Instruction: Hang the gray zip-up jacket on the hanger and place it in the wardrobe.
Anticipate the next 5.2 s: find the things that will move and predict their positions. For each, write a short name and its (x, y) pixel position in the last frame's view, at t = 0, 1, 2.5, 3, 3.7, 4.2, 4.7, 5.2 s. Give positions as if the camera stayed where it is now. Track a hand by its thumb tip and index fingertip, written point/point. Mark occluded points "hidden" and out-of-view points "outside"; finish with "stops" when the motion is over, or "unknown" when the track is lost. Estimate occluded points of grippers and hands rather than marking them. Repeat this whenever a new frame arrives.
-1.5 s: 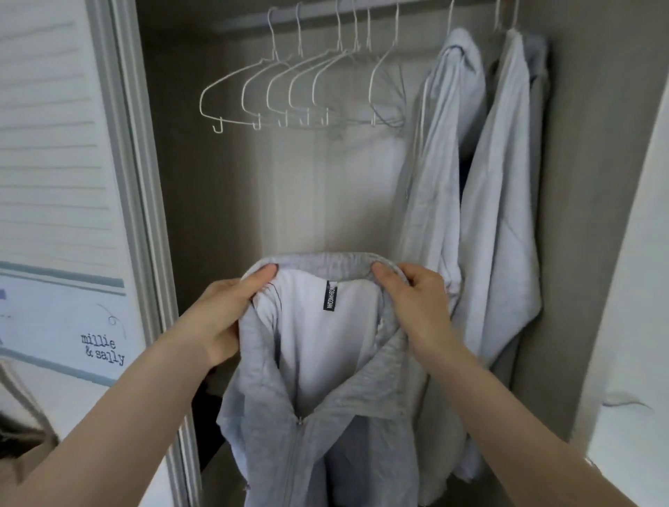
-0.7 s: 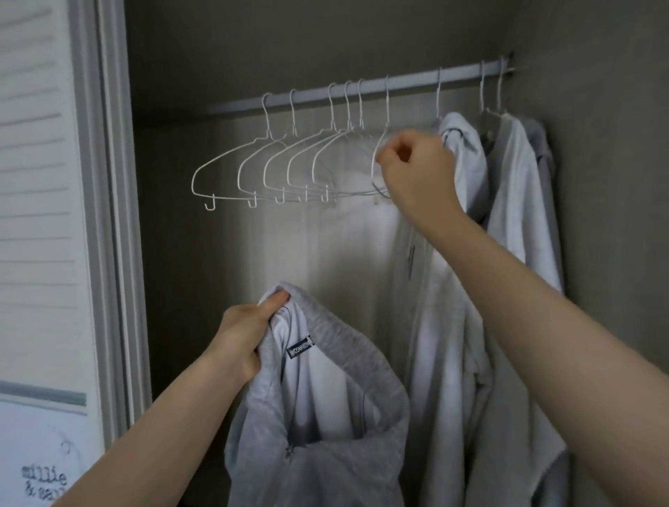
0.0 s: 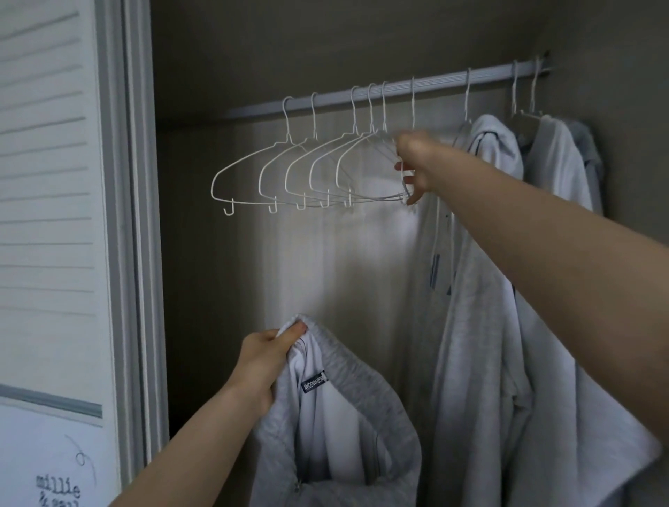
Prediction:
gray zip-up jacket: (337, 429) (329, 502) outside outside outside outside outside outside
white wire hanger: (410, 167) (450, 299) (337, 499) outside (316, 485) (336, 456) (324, 447) (404, 437)
left hand: (305, 326)/(309, 343) (299, 350)/(297, 375) (309, 431)/(296, 459) (317, 459)/outside (291, 463)/(254, 497) (322, 461)/(270, 477) (313, 464)/(268, 483) (387, 478)/(349, 484)
right hand: (398, 141)/(397, 151) (451, 304)/(431, 308) outside outside outside outside outside outside/(414, 493)

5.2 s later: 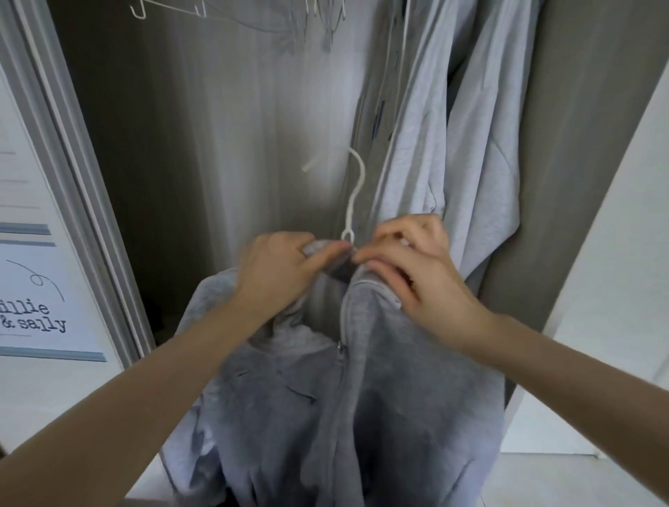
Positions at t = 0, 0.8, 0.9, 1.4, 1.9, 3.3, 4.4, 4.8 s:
gray zip-up jacket: (340, 392) (319, 337) (312, 336) (340, 272) (448, 228) (355, 105) (330, 198) (360, 191)
white wire hanger: (350, 230) (340, 178) (339, 180) (323, 92) (435, 23) outside outside hidden
left hand: (340, 241)/(307, 263) (263, 191)/(243, 219) (257, 193)/(237, 218) (280, 139)/(274, 144) (372, 131)/(365, 130) (348, 89)/(340, 100) (300, 219)/(291, 185) (257, 327)/(257, 310)
right hand: (369, 256)/(359, 247) (416, 229)/(410, 233) (417, 240)/(422, 256) (428, 146)/(399, 166) (555, 53)/(519, 76) outside (334, 174)/(341, 119) (300, 321)/(303, 273)

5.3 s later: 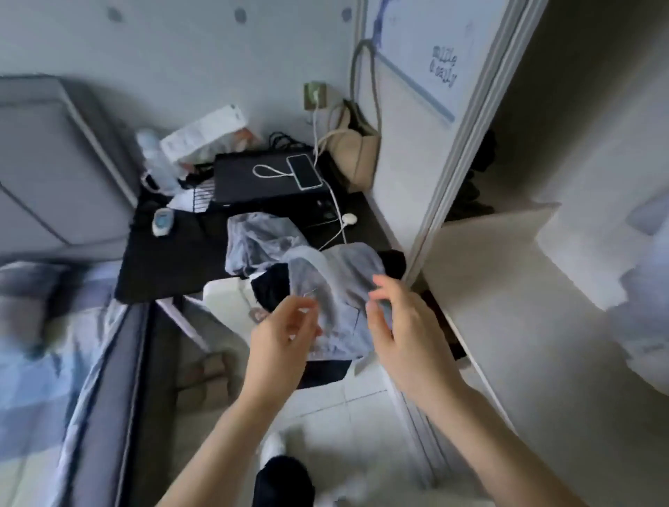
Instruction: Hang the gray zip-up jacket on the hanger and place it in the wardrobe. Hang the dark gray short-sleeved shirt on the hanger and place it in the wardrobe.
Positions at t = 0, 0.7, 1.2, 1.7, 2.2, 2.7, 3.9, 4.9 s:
left hand: (312, 314)/(320, 311) outside unknown
right hand: (368, 304)/(373, 278) outside unknown

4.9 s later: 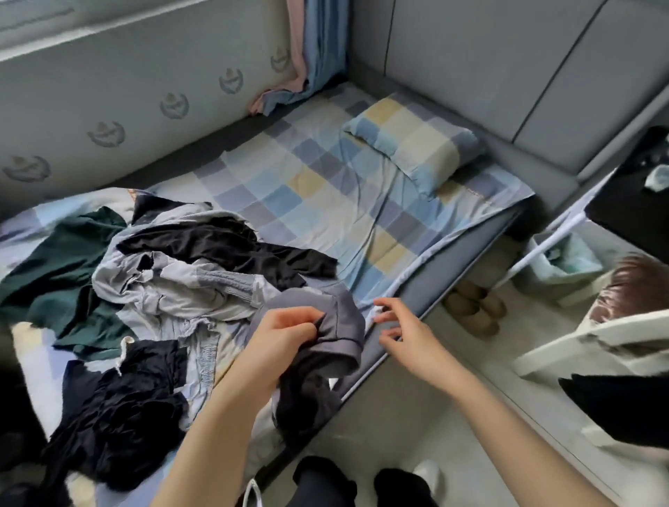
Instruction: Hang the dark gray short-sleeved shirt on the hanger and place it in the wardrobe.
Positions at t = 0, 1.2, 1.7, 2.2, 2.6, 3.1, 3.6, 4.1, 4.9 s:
dark gray short-sleeved shirt: (314, 355) outside outside outside outside outside hidden hidden hidden
left hand: (315, 338)/(336, 341) outside outside outside outside outside outside unknown
right hand: (381, 336)/(371, 306) outside outside outside outside outside unknown

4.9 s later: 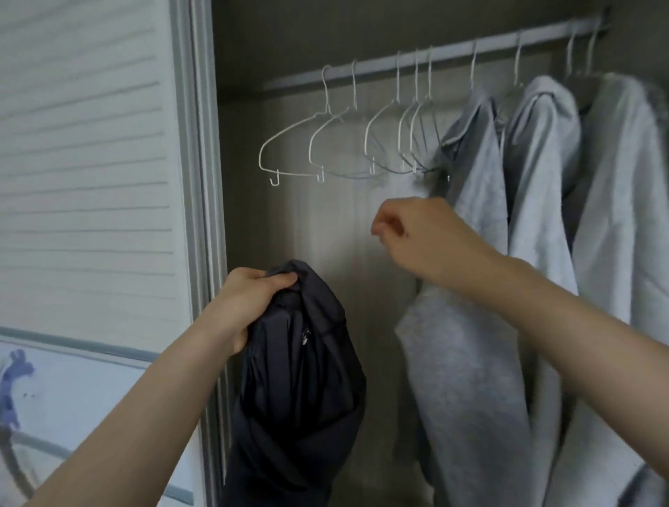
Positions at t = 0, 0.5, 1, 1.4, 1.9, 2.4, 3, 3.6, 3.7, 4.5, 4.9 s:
dark gray short-sleeved shirt: (296, 392) (312, 337) (318, 339) (319, 339) (332, 345) (345, 343) (293, 387) (359, 397) (378, 397) (371, 415) (339, 458)
white wire hanger: (426, 138) (424, 132) (431, 130) (451, 107) (464, 84) (639, 27) (518, 258) (446, 324) (458, 318) (429, 294) (356, 320)
left hand: (296, 277)/(299, 287) (297, 235)/(298, 245) (317, 250)/(314, 259) (324, 250)/(324, 260) (332, 262)/(325, 277) (338, 238)/(339, 245) (280, 253)/(274, 256) (355, 257)/(360, 267) (359, 258)/(364, 271) (384, 240)/(367, 251) (313, 273)/(292, 288)
right hand: (382, 222)/(373, 232) (415, 94)/(418, 114) (427, 83)/(419, 109) (460, 64)/(451, 85) (475, 47)/(458, 67) outside (624, 250)/(643, 279) (491, 327)/(516, 357) (504, 323)/(526, 354) (401, 407)/(383, 360) (459, 472)/(438, 449)

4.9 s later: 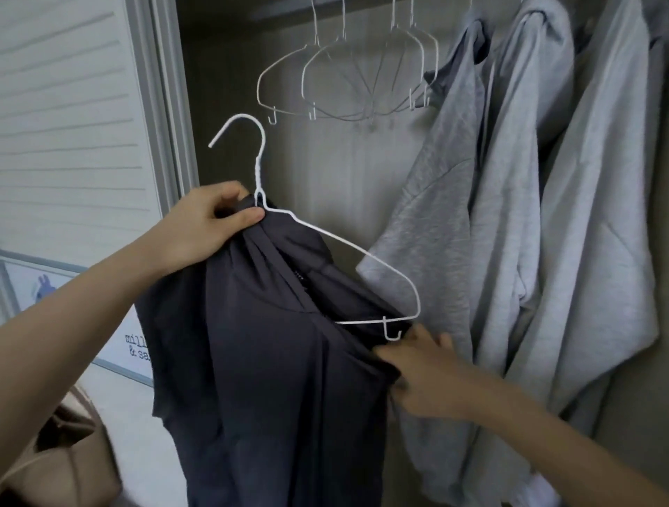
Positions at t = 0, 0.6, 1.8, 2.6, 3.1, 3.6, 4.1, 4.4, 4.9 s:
dark gray short-sleeved shirt: (277, 366) (293, 402) (256, 376) (306, 330) (437, 269) (513, 230) (426, 181) (391, 155) (397, 156)
white wire hanger: (293, 251) (283, 285) (247, 242) (311, 201) (402, 114) (491, 60) outside outside outside
left hand: (262, 208)/(242, 221) (261, 273)/(251, 272) (230, 240)/(222, 237) (235, 221)/(234, 215) (351, 162)/(357, 164) (444, 119)/(449, 93) (407, 81)/(411, 67) (413, 87)/(413, 60) (365, 142)/(362, 153)
right hand: (390, 388)/(376, 369) (405, 306)/(382, 306) (315, 243)/(317, 276) (358, 232)/(356, 246) (436, 107)/(427, 133) (513, 38)/(509, 72) outside outside outside/(430, 7)

